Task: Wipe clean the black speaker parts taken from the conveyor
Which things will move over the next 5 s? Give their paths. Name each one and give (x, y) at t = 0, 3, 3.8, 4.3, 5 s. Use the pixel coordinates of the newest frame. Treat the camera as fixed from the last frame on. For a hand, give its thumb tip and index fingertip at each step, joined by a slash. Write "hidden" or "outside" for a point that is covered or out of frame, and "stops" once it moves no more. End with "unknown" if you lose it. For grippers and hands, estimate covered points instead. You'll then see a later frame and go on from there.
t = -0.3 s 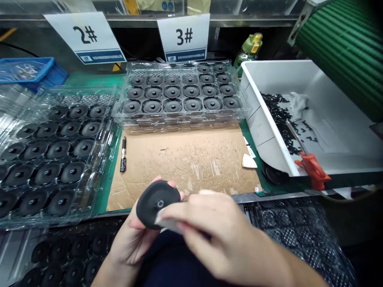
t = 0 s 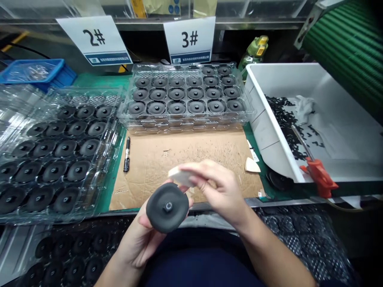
black oval speaker part: (168, 207) (159, 221) (127, 222) (130, 218) (168, 194)
white wedge sponge: (181, 176) (131, 208) (127, 207) (124, 207) (144, 203)
left hand: (145, 216)/(171, 183) (136, 225)/(165, 192) (124, 217)/(139, 199) (113, 228)/(142, 190) (151, 215)/(166, 182)
right hand: (196, 181)/(180, 175) (166, 204)/(143, 201) (131, 209)/(111, 210) (146, 208)/(124, 212) (174, 222)/(156, 202)

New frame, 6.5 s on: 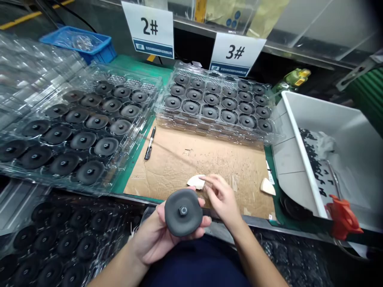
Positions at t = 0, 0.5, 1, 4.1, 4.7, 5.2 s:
black oval speaker part: (183, 212) (183, 208) (184, 224) hidden (90, 84) (90, 84)
black oval speaker part: hidden hidden hidden hidden (259, 198) (202, 203)
left hand: (167, 208)/(191, 193) (187, 224)/(162, 185) (193, 250)/(176, 179) (176, 168)/(177, 160) (241, 215)/(262, 199) (186, 204)/(200, 179)
right hand: (207, 187)/(198, 181) (206, 198)/(199, 190) (197, 236)/(190, 224) outside (268, 225)/(252, 177) (210, 243)/(227, 183)

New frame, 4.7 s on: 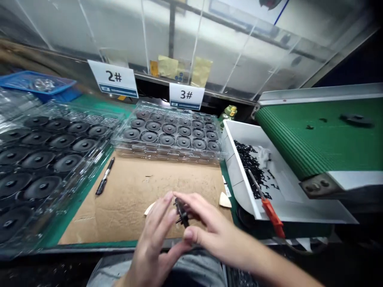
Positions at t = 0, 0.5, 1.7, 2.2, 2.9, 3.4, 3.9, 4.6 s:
black oval speaker part: (181, 213) (130, 231) (107, 243) (119, 237) (133, 241) (136, 245) (137, 243) (139, 238)
left hand: (179, 235)/(175, 213) (109, 235)/(136, 205) (82, 244)/(119, 212) (101, 223)/(133, 210) (118, 222)/(149, 210) (119, 226)/(151, 213) (121, 224)/(152, 213) (126, 220)/(154, 210)
right hand: (178, 237)/(172, 195) (136, 276)/(162, 205) (101, 280)/(128, 219) (122, 263)/(139, 217) (130, 266)/(147, 218) (133, 269)/(150, 220) (134, 268)/(149, 220) (134, 265)/(150, 216)

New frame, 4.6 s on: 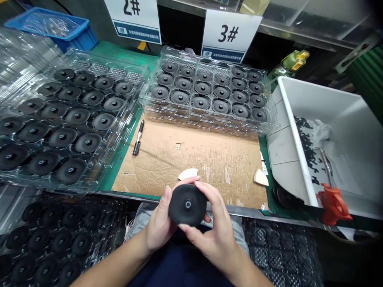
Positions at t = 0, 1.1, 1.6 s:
black oval speaker part: (187, 205) (189, 213) (199, 220)
left hand: (171, 185)/(198, 179) (167, 193)/(196, 187) (180, 222)/(203, 197)
right hand: (184, 227)/(198, 187) (184, 236)/(198, 193) (196, 228)/(205, 203)

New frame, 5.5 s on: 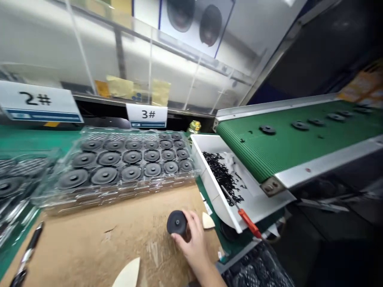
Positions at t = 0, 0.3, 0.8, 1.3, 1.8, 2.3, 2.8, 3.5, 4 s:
white wedge sponge: (128, 274) (128, 274) (128, 274) (128, 274) (128, 274) (128, 274) (128, 274) (128, 274) outside
black oval speaker part: (177, 223) (184, 224) stops
black oval speaker part: (267, 130) (267, 130) (256, 130) (237, 131) outside outside outside outside outside
right hand: (176, 237)/(180, 213) (191, 234)/(188, 200) (255, 126)/(264, 113) (232, 147)/(229, 112) outside/(186, 252) outside/(158, 278) outside outside/(117, 278) outside

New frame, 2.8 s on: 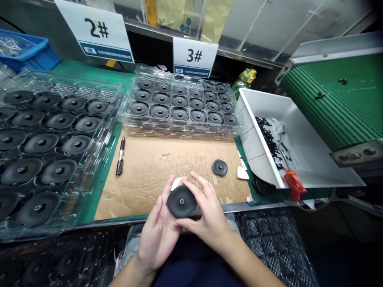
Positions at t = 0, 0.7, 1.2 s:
white wedge sponge: (177, 183) (177, 183) (176, 190)
black oval speaker part: (182, 202) (145, 204) (138, 198)
left hand: (163, 194)/(173, 179) (127, 202)/(145, 191) (123, 203)/(135, 182)
right hand: (175, 224)/(184, 182) (180, 198)/(177, 178) (179, 198)/(173, 190)

